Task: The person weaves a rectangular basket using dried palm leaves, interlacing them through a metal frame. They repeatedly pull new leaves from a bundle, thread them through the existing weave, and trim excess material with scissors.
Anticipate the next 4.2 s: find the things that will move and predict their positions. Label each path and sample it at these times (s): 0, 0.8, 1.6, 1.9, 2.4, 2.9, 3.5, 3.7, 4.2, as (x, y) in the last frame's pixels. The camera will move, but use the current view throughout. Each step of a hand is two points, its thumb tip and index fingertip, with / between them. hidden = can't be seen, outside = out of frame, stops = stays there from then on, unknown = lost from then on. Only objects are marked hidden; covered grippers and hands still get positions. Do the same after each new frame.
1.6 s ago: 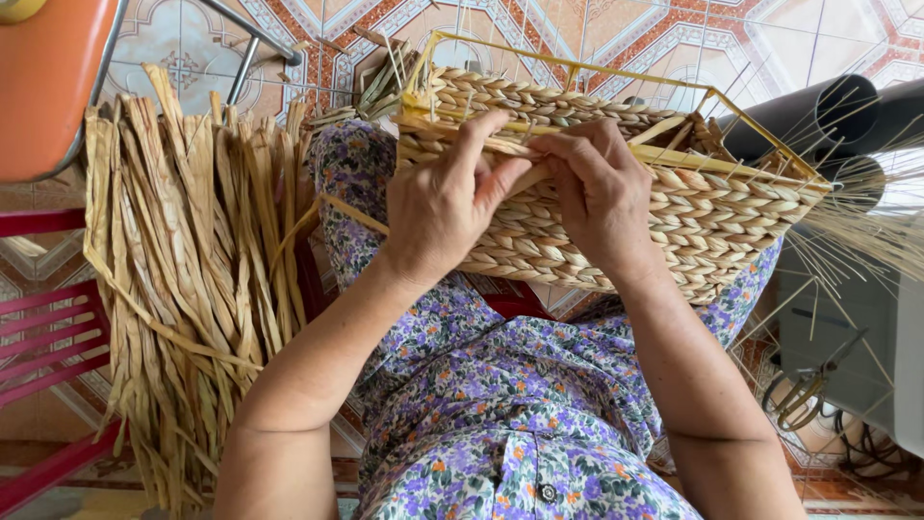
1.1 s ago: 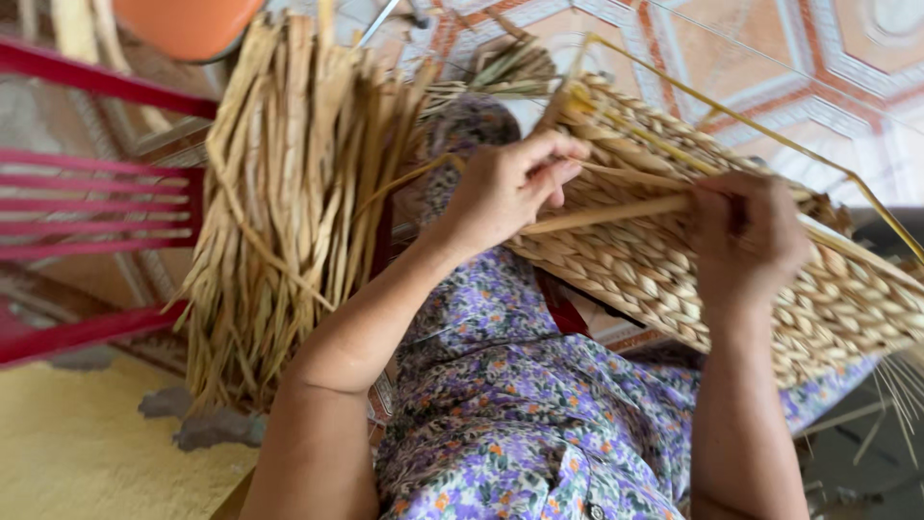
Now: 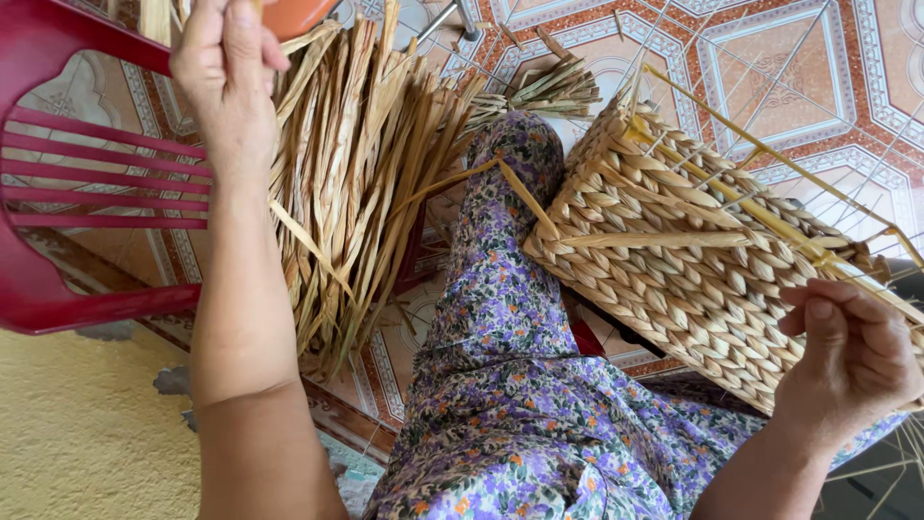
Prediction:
woven rectangular basket with yellow wire frame: (700, 253) (753, 274) (750, 283) (748, 285) (749, 281) (763, 283) (749, 284) (753, 285) (760, 282)
long dried palm leaf strip: (274, 58) (471, 240) (505, 223) (519, 189) (507, 219) (501, 127) (517, 200) (517, 206) (517, 208)
long dried palm leaf strip: (517, 185) (517, 185) (517, 185) (517, 185) (517, 185) (686, 191) (652, 136) (614, 161) (596, 167)
left hand: outside (649, 305)/(672, 267) (703, 249)/(715, 233) (704, 242)/(705, 229) (665, 270)/(704, 229) (684, 214)/(674, 187) (704, 233)/(701, 226) (704, 240)/(717, 220) (687, 218)/(695, 204)
right hand: (827, 293)/(823, 287) (669, 309)/(672, 296) (720, 260)/(733, 262) (717, 260)/(730, 261) (734, 214)/(743, 205) (699, 217)/(717, 208) (728, 215)/(744, 206) (726, 208)/(736, 204) (709, 215)/(715, 199)

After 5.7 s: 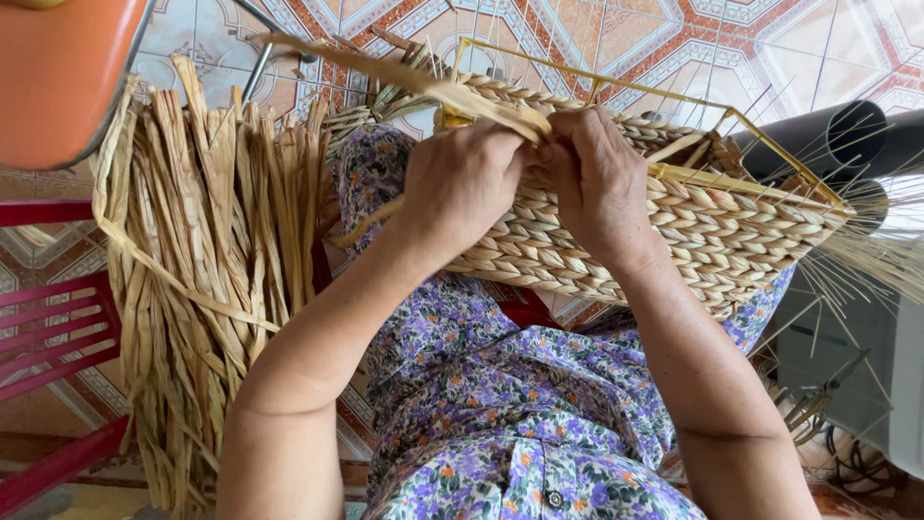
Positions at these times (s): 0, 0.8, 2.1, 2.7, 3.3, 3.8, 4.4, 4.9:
long dried palm leaf strip: (426, 87) (485, 183) (354, 38) (459, 181) (327, 131) (223, 134) (216, 154) (251, 217)
long dried palm leaf strip: (375, 220) (378, 159) (345, 244) (297, 138) (481, 159) (441, 134) (266, 209) (316, 136)
left hand: (521, 134)/(526, 122) (473, 169)/(472, 130) (503, 173)/(500, 165) (451, 159)/(425, 147) (484, 161)/(478, 154) (438, 116)/(421, 109) (476, 147)/(471, 142) (432, 142)/(429, 128)
right hand: (552, 141)/(554, 129) (535, 139)/(538, 135) (523, 132)/(529, 121) (510, 149)/(512, 140) (505, 138)/(515, 130) (468, 144)/(475, 128) (490, 129)/(495, 116) (476, 142)/(478, 133)

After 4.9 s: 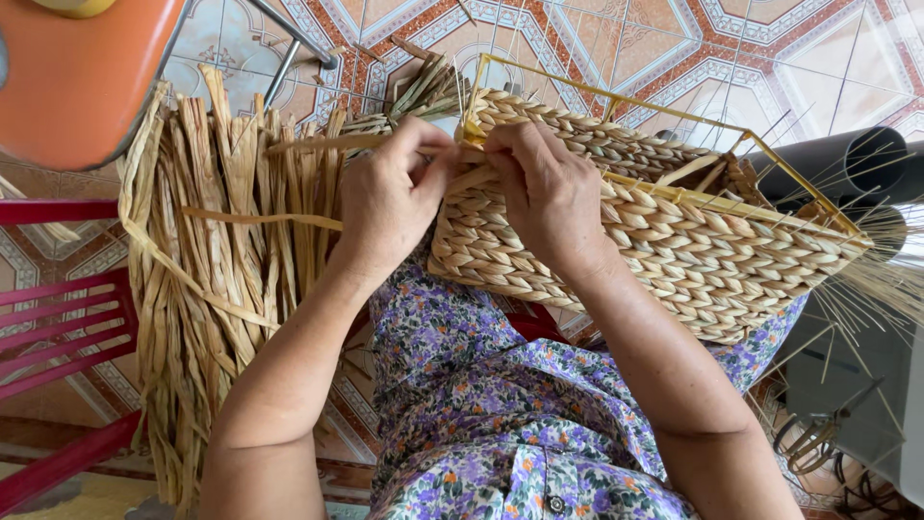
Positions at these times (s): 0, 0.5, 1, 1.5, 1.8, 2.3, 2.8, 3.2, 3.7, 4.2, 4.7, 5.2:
long dried palm leaf strip: (274, 218) (276, 164) (290, 180) (347, 107) (348, 98) (383, 205) (398, 222) (370, 192) (368, 203) (468, 144) (466, 142) (466, 132)
long dried palm leaf strip: (339, 142) (461, 165) (414, 194) (369, 222) (343, 238) hidden hidden hidden hidden hidden (463, 187) (463, 187)
left hand: (452, 150)/(449, 137) (459, 163)/(457, 144) (436, 130)/(440, 133) (468, 164)/(440, 145) (469, 184)/(461, 178) (473, 153)/(464, 137) (474, 157)/(469, 140) (478, 158)/(473, 137) (486, 156)/(472, 142) (482, 152)/(473, 141) (451, 147)/(458, 143) (445, 123)/(447, 126)
right hand: (495, 152)/(498, 144) (476, 172)/(485, 148) (483, 142)/(482, 134) (485, 139)/(491, 124) (480, 146)/(483, 132) (476, 177)/(491, 154) (484, 140)/(470, 136) (487, 135)/(480, 131) (509, 126)/(498, 118) (530, 121)/(507, 118) (507, 133)/(497, 124) (489, 132)/(481, 119)

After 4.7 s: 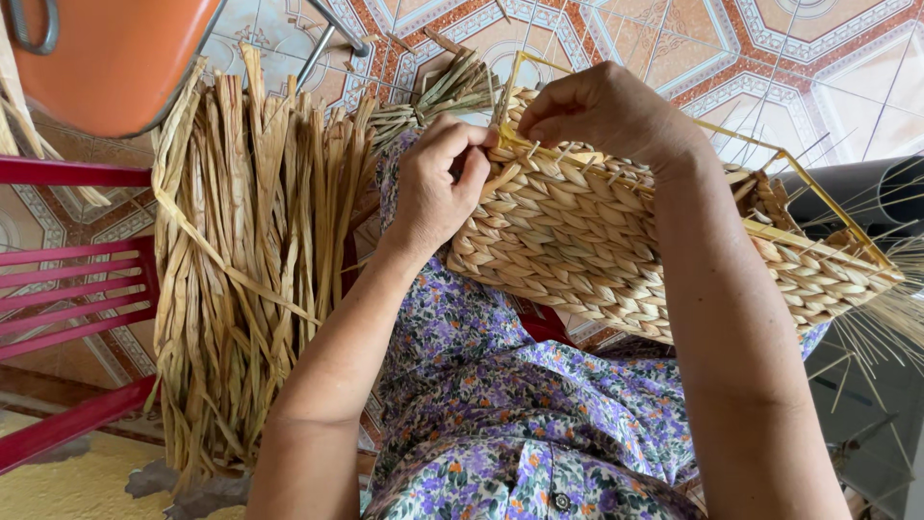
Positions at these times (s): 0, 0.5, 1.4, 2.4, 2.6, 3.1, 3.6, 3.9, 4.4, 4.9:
woven rectangular basket with yellow wire frame: (657, 224) (653, 223) (653, 227) (656, 230) (663, 234) (611, 263) (660, 284) (677, 290) stops
long dried palm leaf strip: (494, 142) (495, 131) (362, 126) (291, 140) (302, 143) (704, 239) (678, 369) (694, 359) outside (720, 422)
long dried palm leaf strip: (498, 179) (498, 179) (498, 179) (465, 133) (470, 139) (678, 328) (693, 428) (717, 435) (751, 445) (749, 369)
left hand: (479, 146)/(487, 142) (475, 122)/(477, 124) (446, 118)/(469, 122) (500, 128)/(491, 130) (488, 107)/(490, 113) (466, 71)/(468, 59) (525, 285)/(504, 228) outside (812, 414)/(825, 400) (692, 375)/(714, 319)
right hand: (536, 136)/(526, 126) (518, 133)/(510, 120) (553, 115)/(554, 68) (495, 120)/(512, 103) (504, 127)/(515, 122) (918, 345)/outside (776, 394)/(804, 380) (794, 370)/(820, 369) (837, 367)/(847, 368) (822, 361)/(838, 363)

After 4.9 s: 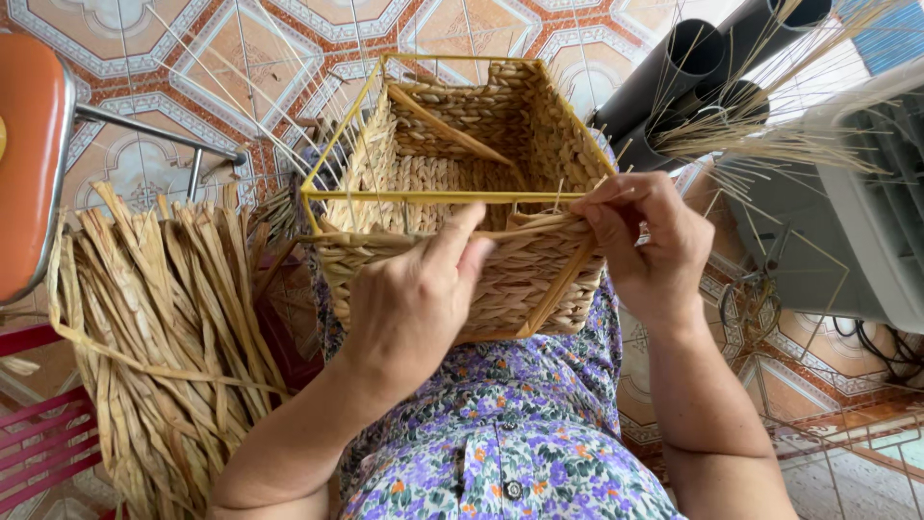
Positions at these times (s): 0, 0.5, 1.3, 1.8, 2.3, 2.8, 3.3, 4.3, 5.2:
long dried palm leaf strip: (556, 289) (512, 220) (398, 194) (513, 267) (507, 278) (507, 222) (453, 168) (562, 232) (518, 256)
long dried palm leaf strip: (527, 228) (277, 272) (310, 177) (328, 127) (457, 250) (494, 249) (530, 248) (539, 242) (504, 216)
left hand: (505, 260)/(487, 207) (480, 240)/(471, 215) (582, 241)/(570, 229) (495, 222)/(482, 210) (389, 276)/(378, 243) (490, 243)/(478, 230) (524, 271)/(515, 251) (546, 230)/(537, 207) (500, 231)/(480, 209)
right hand: (594, 198)/(600, 192) (563, 214)/(570, 200) (563, 198)/(560, 181) (558, 213)/(564, 205) (578, 202)/(588, 195) (535, 225)/(535, 203) (552, 216)/(546, 197) (541, 197)/(526, 196) (510, 205)/(491, 195)

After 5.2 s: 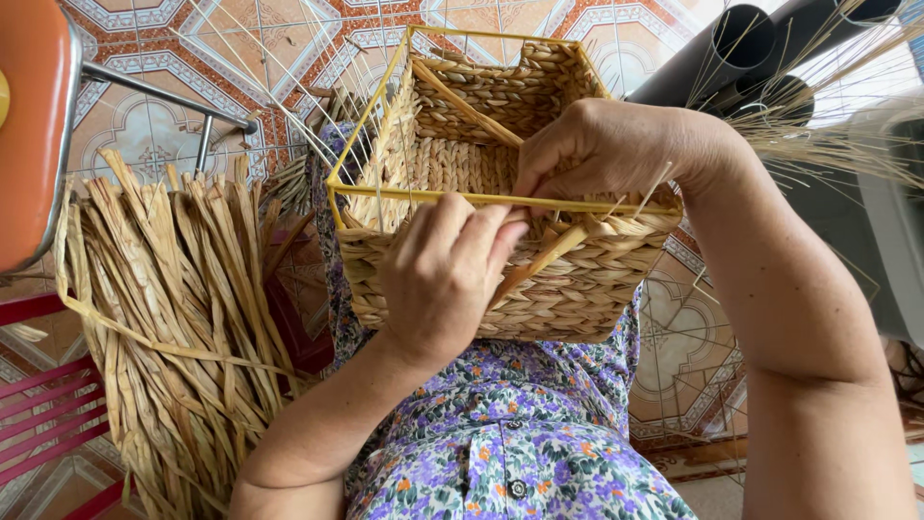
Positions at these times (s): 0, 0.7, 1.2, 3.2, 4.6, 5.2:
long dried palm leaf strip: (541, 260) (541, 260) (552, 230) (549, 341) (524, 352) (485, 326)
long dried palm leaf strip: (527, 214) (487, 238) (733, 236) (664, 103) (549, 76) (596, 197)
left hand: (524, 232)/(505, 208) (443, 255)/(443, 271) (544, 260)/(563, 237) (567, 247)/(581, 212) (572, 251)/(584, 223) (555, 248)/(540, 210)
right hand: (535, 204)/(516, 192) (570, 224)/(597, 156) (632, 223)/(625, 213) outside/(729, 23) (594, 194)/(548, 151) (602, 187)/(610, 181)

